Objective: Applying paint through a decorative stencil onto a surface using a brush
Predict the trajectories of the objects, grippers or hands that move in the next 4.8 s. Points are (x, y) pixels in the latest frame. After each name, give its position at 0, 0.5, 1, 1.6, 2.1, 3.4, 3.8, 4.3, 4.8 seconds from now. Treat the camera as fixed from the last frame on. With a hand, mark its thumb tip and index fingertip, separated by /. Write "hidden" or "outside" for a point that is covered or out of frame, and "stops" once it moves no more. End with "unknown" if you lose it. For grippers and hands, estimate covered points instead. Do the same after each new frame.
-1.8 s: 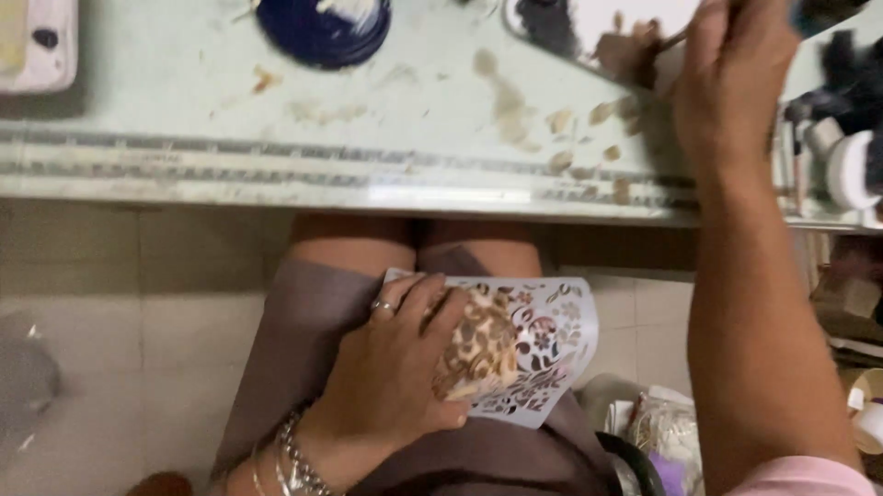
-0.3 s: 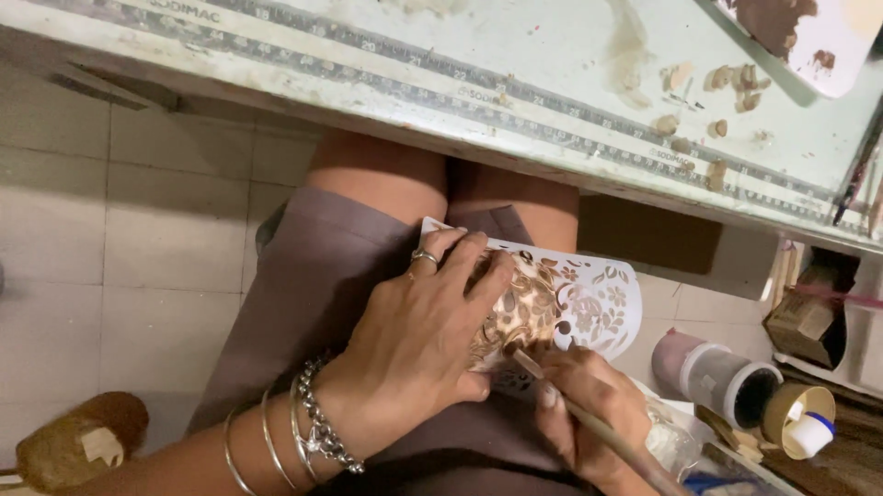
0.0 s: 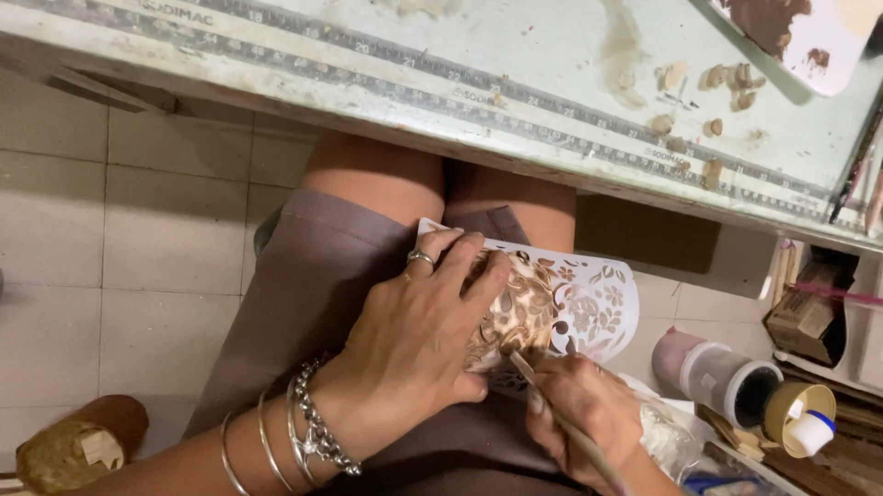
wooden-handled paintbrush: (568, 426) (599, 434) (644, 411) (622, 428) (650, 409) (580, 355) (576, 339) (576, 339) (586, 334)
left hand: (479, 399)/(506, 264) (482, 401)/(506, 262) (484, 400)/(507, 261) (481, 399)/(507, 262) (480, 403)/(509, 261) (488, 392)/(507, 253) (493, 394)/(509, 252) (485, 393)/(523, 252) (470, 394)/(504, 249)
right hand: (533, 399)/(526, 374) (552, 395)/(543, 385) (595, 372)/(609, 367) (571, 396)/(578, 375) (600, 381)/(608, 362) (505, 384)/(543, 352) (506, 367)/(560, 345) (512, 372)/(563, 341) (517, 373)/(569, 333)

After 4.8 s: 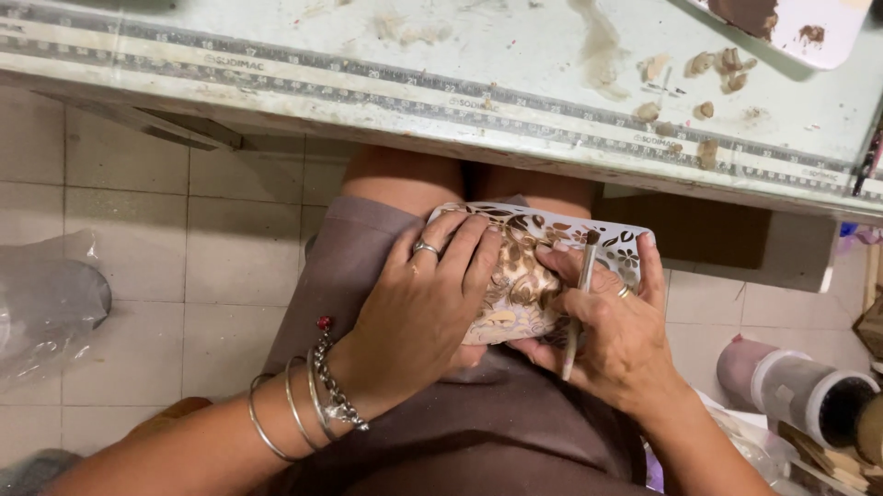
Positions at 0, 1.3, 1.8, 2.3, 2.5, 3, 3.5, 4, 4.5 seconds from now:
left hand: (481, 367)/(496, 229) (471, 351)/(463, 326) (442, 312)/(451, 303) (465, 307)/(462, 317) (466, 308)/(460, 319) (467, 306)/(466, 309) (467, 306)/(459, 313) (463, 305)/(453, 323) (462, 304)/(447, 324)
right hand: (518, 342)/(563, 304) (524, 346)/(571, 299) (519, 342)/(565, 302) (518, 342)/(545, 285) stops

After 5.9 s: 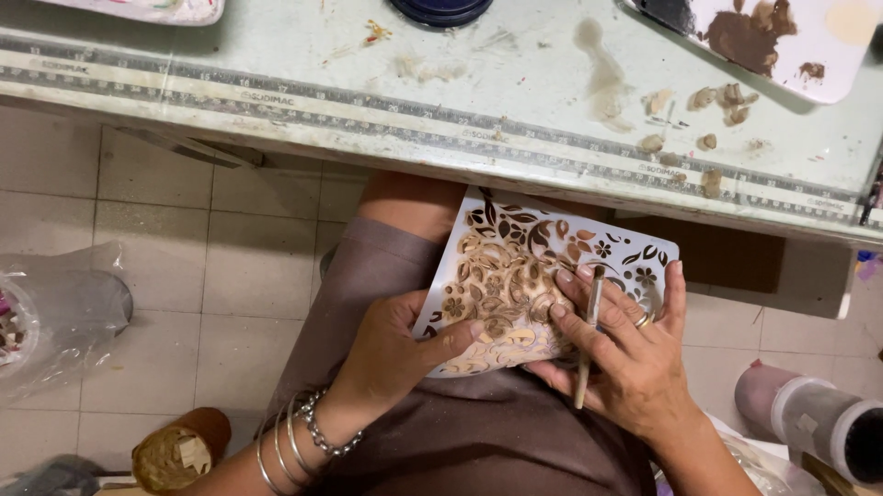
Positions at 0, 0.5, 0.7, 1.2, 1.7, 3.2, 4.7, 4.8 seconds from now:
wooden-handled paintbrush: (589, 336) (587, 338) (587, 337) (687, 386) (620, 398) (627, 402) (620, 402) (597, 408)
left hand: (480, 328)/(481, 325) (509, 348)/(507, 308) (521, 351)/(506, 294) (516, 354)/(501, 298) (506, 355)/(494, 301) (504, 362)/(488, 306) (494, 365)/(485, 310) (490, 365)/(482, 308)
right hand: (528, 367)/(553, 310) (527, 366)/(550, 309) (527, 367)/(550, 313) (662, 379)/(679, 339) (577, 369)/(572, 356) (574, 371)/(577, 381) (553, 359)/(549, 373) (550, 377)/(554, 366)

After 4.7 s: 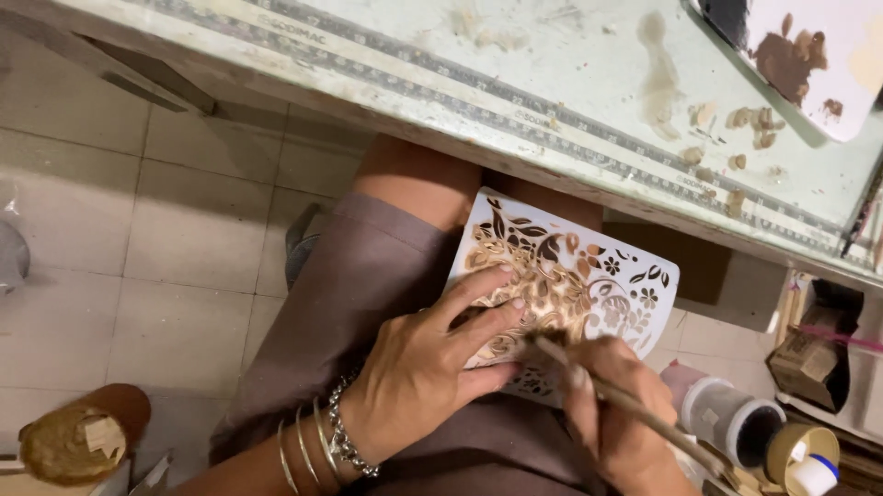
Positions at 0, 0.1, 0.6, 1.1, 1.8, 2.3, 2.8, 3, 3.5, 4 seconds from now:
white floral stencil sheet: (555, 298) (554, 297) (551, 297) (550, 297) (557, 297) (579, 287) (577, 289) (577, 289) (578, 292) (570, 290)
wooden-handled paintbrush: (640, 413) (624, 420) (578, 427) (552, 429) (592, 375) (586, 359) (588, 360) (595, 367) (587, 402) (605, 402)
left hand: (511, 368)/(515, 311) (506, 368)/(513, 309) (496, 367)/(508, 308) (484, 359)/(513, 304) (515, 368)/(521, 306) (523, 355)/(525, 288) (518, 364)/(533, 314) (511, 366)/(532, 308) (514, 362)/(531, 310) (513, 359)/(520, 334)
right hand: (574, 366)/(562, 378) (574, 386)/(576, 374) (548, 407)/(539, 385) (525, 393)/(529, 376) (509, 406)/(545, 386) (515, 375)/(544, 354) (518, 375)/(549, 354) (520, 384)/(549, 367) (524, 386)/(555, 397) (538, 397)/(561, 402)

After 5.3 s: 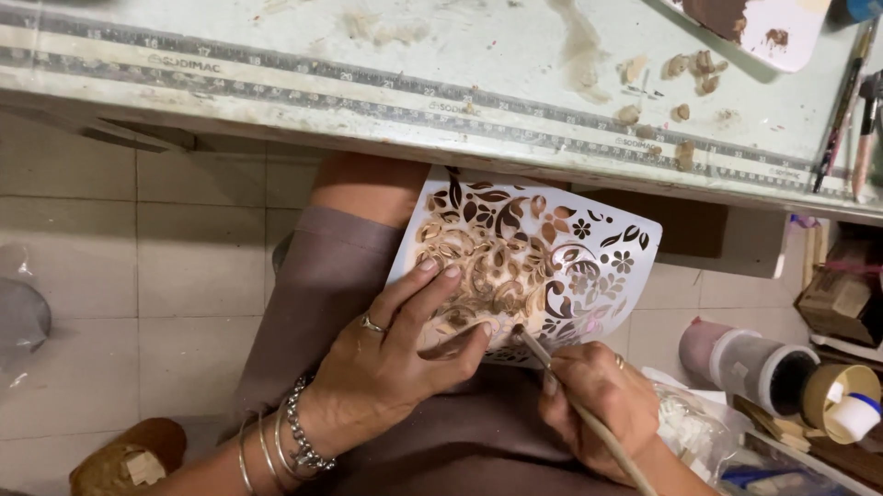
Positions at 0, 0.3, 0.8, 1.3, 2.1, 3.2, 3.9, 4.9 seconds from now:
white floral stencil sheet: (520, 269) (512, 268) (516, 279) (520, 278) (520, 288) (526, 280) (517, 260) (510, 258)
wooden-handled paintbrush: (585, 413) (589, 403) (566, 376) (758, 87) (680, 69) outside (737, 330) (742, 314)
left hand: (469, 330)/(482, 330) (467, 329)/(478, 326) (485, 333)/(483, 332) (487, 324)/(484, 311) (484, 318)/(465, 290) (493, 324)/(497, 325) (477, 329)/(484, 321) (471, 330)/(484, 325)
right hand: (550, 380)/(557, 365) (547, 369)/(559, 363) (546, 351)/(545, 351) (700, 84)/(688, 80) (645, 71)/(632, 76) outside (675, 287)/(672, 290) (705, 290)/(700, 306)

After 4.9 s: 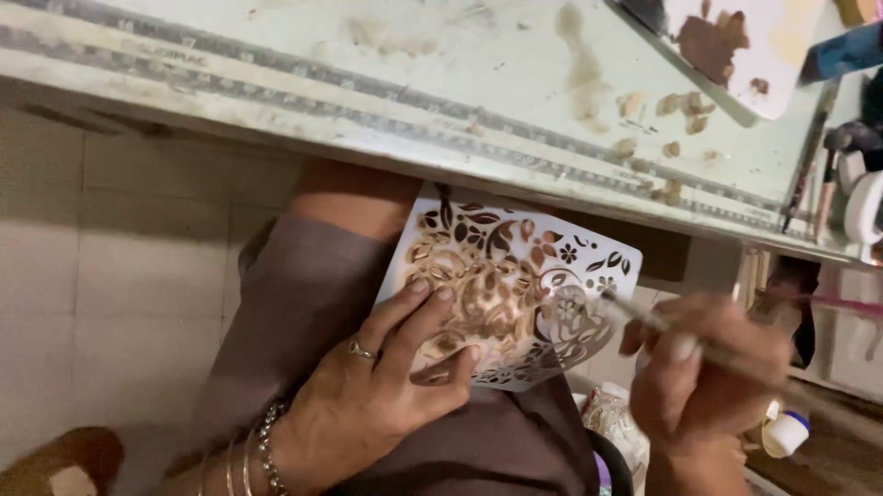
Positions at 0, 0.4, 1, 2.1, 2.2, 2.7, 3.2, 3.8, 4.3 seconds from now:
wooden-handled paintbrush: (731, 358) (590, 417) (578, 416) (559, 420) (548, 422) (605, 392) (606, 385) (622, 421) (573, 428)
right hand: (696, 332)/(688, 346) (550, 389)/(545, 372) (537, 390)/(537, 371) (524, 396)/(530, 377) (520, 400)/(524, 378) (552, 368)/(567, 350) (554, 369)/(556, 354) (574, 388)/(577, 375) (547, 399)/(549, 381)

